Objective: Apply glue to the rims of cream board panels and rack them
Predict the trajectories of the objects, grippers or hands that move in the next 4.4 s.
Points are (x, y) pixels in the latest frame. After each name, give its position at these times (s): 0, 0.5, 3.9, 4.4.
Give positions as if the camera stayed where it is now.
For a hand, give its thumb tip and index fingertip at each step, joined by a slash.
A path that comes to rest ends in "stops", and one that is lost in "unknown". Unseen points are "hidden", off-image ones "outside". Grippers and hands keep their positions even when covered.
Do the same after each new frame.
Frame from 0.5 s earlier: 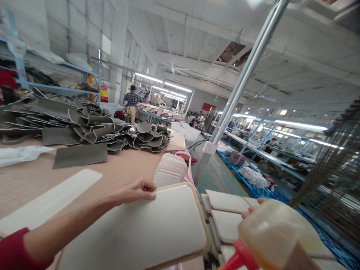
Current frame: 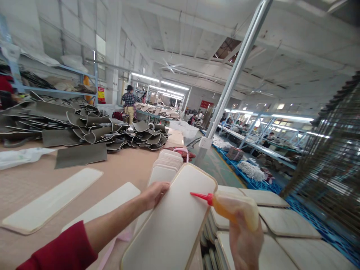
cream rounded board panel: (173, 221) (181, 221) outside outside
left hand: (173, 190)/(172, 189) (179, 201)/(183, 188) outside outside

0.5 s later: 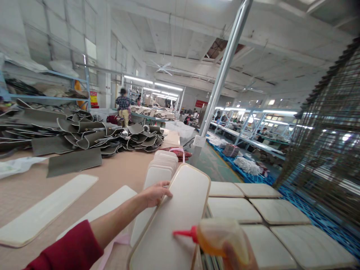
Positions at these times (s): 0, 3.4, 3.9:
cream rounded board panel: (174, 218) outside outside
left hand: (172, 199)/(176, 186) outside outside

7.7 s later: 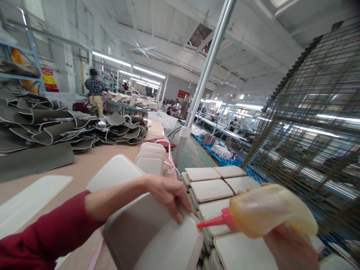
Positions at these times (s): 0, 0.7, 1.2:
glue squeeze bottle with red nozzle: (267, 211) (260, 220) (257, 224)
cream rounded board panel: (152, 236) (144, 233) (142, 225)
left hand: (184, 228)/(185, 231) (179, 210)/(167, 204) (177, 198)/(177, 203)
right hand: (269, 215)/(261, 197) (262, 227)/(258, 205) (258, 229)/(255, 209)

